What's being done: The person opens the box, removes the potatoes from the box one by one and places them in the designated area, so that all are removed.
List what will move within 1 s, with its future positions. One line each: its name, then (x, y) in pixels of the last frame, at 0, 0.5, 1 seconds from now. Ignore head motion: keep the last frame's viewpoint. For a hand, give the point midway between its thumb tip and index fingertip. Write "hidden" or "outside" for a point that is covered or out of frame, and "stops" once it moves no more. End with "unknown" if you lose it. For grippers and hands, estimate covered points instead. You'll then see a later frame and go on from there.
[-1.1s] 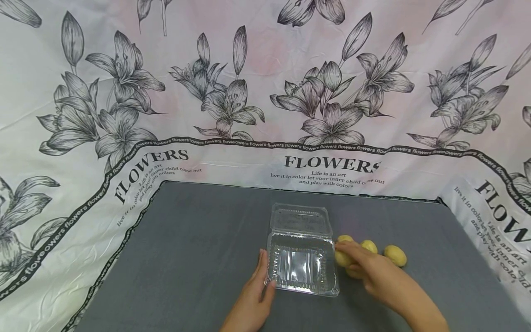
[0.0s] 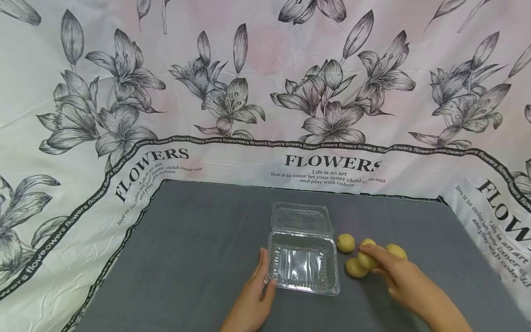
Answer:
yellow potato: (368, 259) (378, 265) (382, 268)
right hand: (368, 258) (379, 263) (382, 267)

